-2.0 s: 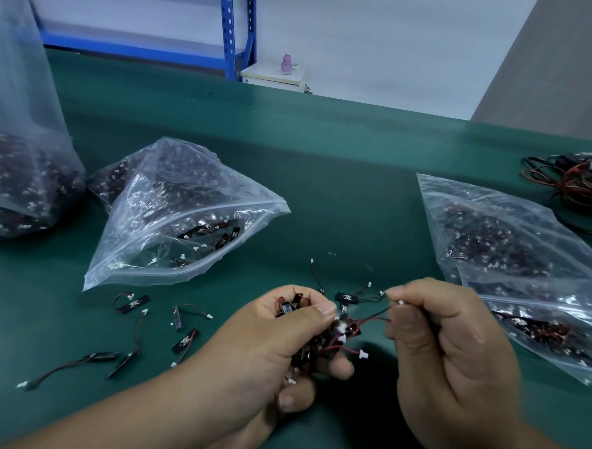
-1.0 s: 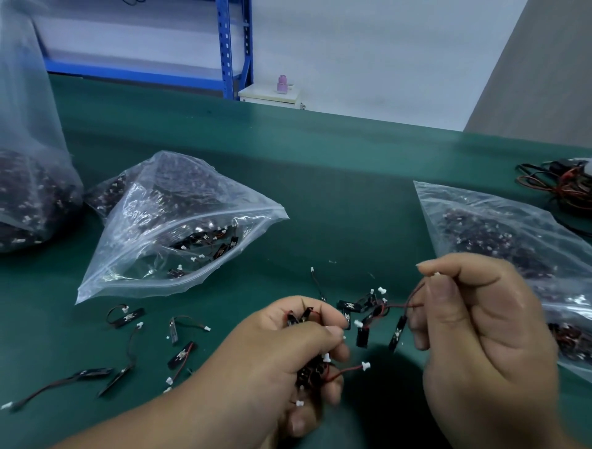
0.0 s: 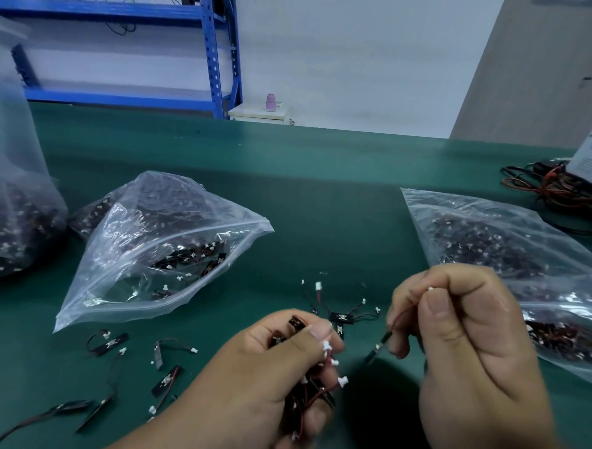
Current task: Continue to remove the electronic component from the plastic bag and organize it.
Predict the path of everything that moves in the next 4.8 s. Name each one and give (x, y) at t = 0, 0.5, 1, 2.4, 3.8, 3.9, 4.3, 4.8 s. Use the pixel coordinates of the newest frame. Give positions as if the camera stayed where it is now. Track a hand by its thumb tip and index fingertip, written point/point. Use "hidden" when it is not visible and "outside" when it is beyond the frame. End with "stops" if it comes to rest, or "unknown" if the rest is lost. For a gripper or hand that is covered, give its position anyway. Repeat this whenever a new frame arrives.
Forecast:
bunch of wired electronic components: (303, 375) (287, 366) (298, 379) (310, 384) (302, 389) (298, 387) (277, 374) (278, 372)
small black circuit board with wire lead: (375, 353) hidden hidden hidden (343, 422) stops
small black circuit board with wire lead: hidden hidden hidden (335, 326) (368, 320) (363, 303) (355, 341) (345, 388)
left hand: (363, 331)/(338, 355) (336, 361)/(316, 342) (340, 334)/(334, 347) (349, 347)/(344, 360) (340, 340)/(338, 363) (330, 335)/(328, 356) (300, 324)/(301, 336) (298, 305)/(309, 334)
right hand: (432, 290)/(408, 299) (355, 319)/(353, 332) (362, 294)/(342, 297) (335, 317)/(332, 322) (395, 276)/(384, 293) (402, 271)/(389, 289) (371, 308)/(381, 338) (371, 332)/(377, 348)

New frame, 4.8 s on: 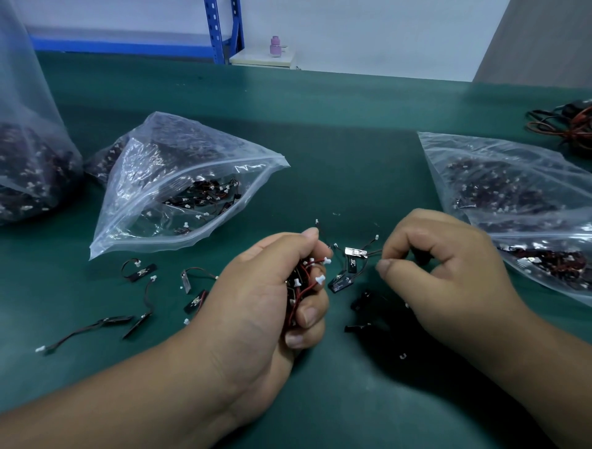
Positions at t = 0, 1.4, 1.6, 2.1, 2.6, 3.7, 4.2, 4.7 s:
bunch of wired electronic components: (300, 287) (291, 273) (287, 271) (299, 281) (299, 278) (339, 306) (340, 300) (336, 299)
small black circuit board with wire lead: (357, 328) (397, 231) (391, 228) (380, 255) (382, 277) stops
left hand: (318, 228)/(328, 255) (297, 222)/(326, 246) (287, 248)/(325, 237) (314, 234)/(326, 241) (298, 262)/(333, 249) (353, 249)/(369, 274) (342, 244)/(367, 269) (350, 249)/(370, 261)
right hand: (385, 260)/(391, 272) (394, 238)/(406, 251) (389, 233)/(395, 233) (386, 255)/(379, 239) (403, 255)/(382, 234) (362, 274)/(359, 273) (363, 278)/(348, 258) (381, 252)/(364, 252)

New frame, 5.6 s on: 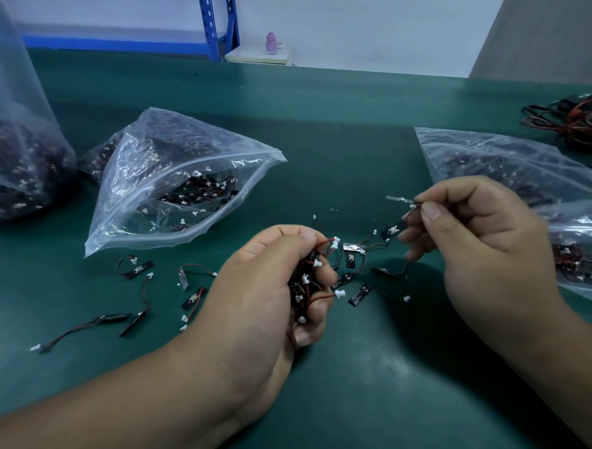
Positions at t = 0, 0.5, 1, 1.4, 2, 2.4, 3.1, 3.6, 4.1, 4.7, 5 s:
bunch of wired electronic components: (305, 282) (307, 283) (307, 283) (307, 283) (307, 283) (308, 282) (335, 300) (332, 302) (317, 292) (326, 297) (326, 298)
small black circuit board with wire lead: (393, 231) (405, 238) (384, 262) stops
small black circuit board with wire lead: (400, 199) (393, 227) (398, 203) (400, 205) (385, 221) (407, 202) hidden hidden hidden hidden hidden
small black circuit board with wire lead: hidden hidden hidden hidden hidden hidden hidden hidden (343, 253) (348, 241) (359, 254)
left hand: (316, 242)/(324, 244) (317, 241)/(325, 245) (316, 241)/(324, 245) (316, 240)/(324, 244) (317, 241)/(325, 247) (317, 240)/(325, 245) (359, 251)/(360, 262) (350, 253)/(362, 261) (327, 239)/(345, 246) (340, 251)/(367, 246) (339, 252)/(365, 246)
right hand: (425, 207)/(419, 205) (408, 225)/(401, 229) (425, 203)/(421, 199) (429, 201)/(423, 203) (410, 215)/(402, 221) (434, 204)/(430, 202) (407, 237)/(386, 249) (384, 255)/(387, 275) (409, 243)/(412, 267) (392, 241)/(390, 258) (371, 258)/(376, 275)

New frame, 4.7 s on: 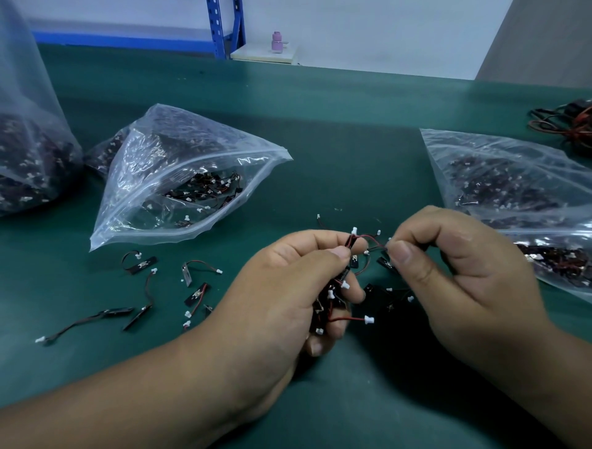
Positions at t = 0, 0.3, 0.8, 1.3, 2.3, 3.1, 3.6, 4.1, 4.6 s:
bunch of wired electronic components: (329, 296) (330, 297) (322, 294) (323, 296) (323, 294) (315, 284) (317, 282) (318, 276) (319, 277)
small black circuit board with wire lead: (352, 241) (363, 254) (384, 247) hidden hidden hidden hidden hidden hidden
left hand: (344, 251)/(371, 246) (343, 251)/(370, 246) (337, 248)/(363, 245) (341, 248)/(360, 248) (339, 249)/(365, 251) (330, 248)/(350, 244) (334, 246)/(353, 242) (333, 231)/(353, 236) (335, 231)/(354, 233)
right hand: (397, 241)/(394, 258) (376, 258)/(380, 275) (404, 249)/(411, 266) (376, 254)/(370, 238) (331, 264)/(331, 274) (351, 263)/(398, 276) (423, 253)/(467, 285) (546, 218)/(573, 226) (506, 211)/(485, 212)

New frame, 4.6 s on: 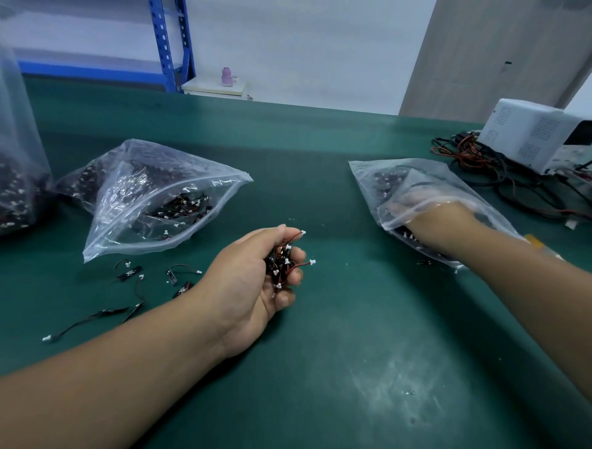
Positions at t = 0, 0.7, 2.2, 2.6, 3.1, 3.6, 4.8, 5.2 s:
bunch of wired electronic components: (279, 265) (279, 260) (285, 255) (290, 256) (288, 247) (291, 251) (272, 258) (260, 261)
small black circuit board with wire lead: (425, 263) (425, 270) (464, 234) hidden hidden hidden hidden hidden
small black circuit board with wire lead: hidden hidden hidden hidden hidden (317, 226) (320, 275) (320, 255)
left hand: (289, 229)/(302, 231) (282, 239)/(299, 230) (284, 245)/(305, 234) (298, 250)/(305, 232) (267, 219)/(311, 230) (291, 229)/(308, 230) (284, 232)/(288, 228) (277, 229)/(279, 230)
right hand: (409, 212)/(398, 214) (428, 270)/(440, 276) (465, 236)/(468, 259) (385, 248)/(380, 248) (272, 259)/(274, 225) (315, 236)/(317, 240) (321, 279)/(332, 277) (328, 239)/(320, 224)

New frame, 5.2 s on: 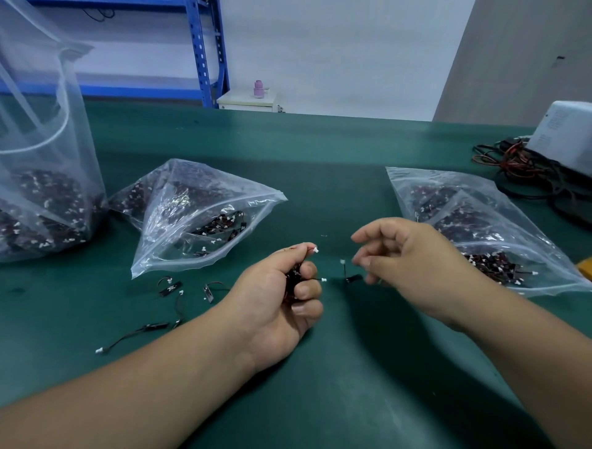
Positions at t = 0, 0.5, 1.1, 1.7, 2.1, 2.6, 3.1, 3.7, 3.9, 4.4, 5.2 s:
bunch of wired electronic components: (294, 282) (322, 295) (319, 294) (302, 280) (302, 280) (306, 284) (305, 285) (326, 294) (322, 294) (309, 283) (323, 290)
small black circuit board with wire lead: hidden (327, 260) (326, 257) (341, 243) (335, 282) (335, 282) hidden hidden hidden hidden hidden
left hand: (311, 250)/(313, 251) (332, 265)/(339, 265) (330, 257)/(345, 259) (312, 249)/(323, 241) (310, 255)/(313, 247) (313, 252)/(313, 257) (315, 250)/(311, 255) (340, 270)/(346, 271) (332, 263)/(346, 266) (306, 232)/(331, 264) (343, 254)/(358, 273)
right hand: (363, 260)/(355, 245) (339, 260)/(351, 274) (342, 255)/(353, 273) (361, 239)/(365, 255) (362, 266)/(361, 262) (349, 263)/(364, 273) (323, 294)/(327, 274) (339, 255)/(342, 262) (349, 243)/(355, 257) (361, 244)/(351, 235) (344, 256)/(352, 257)

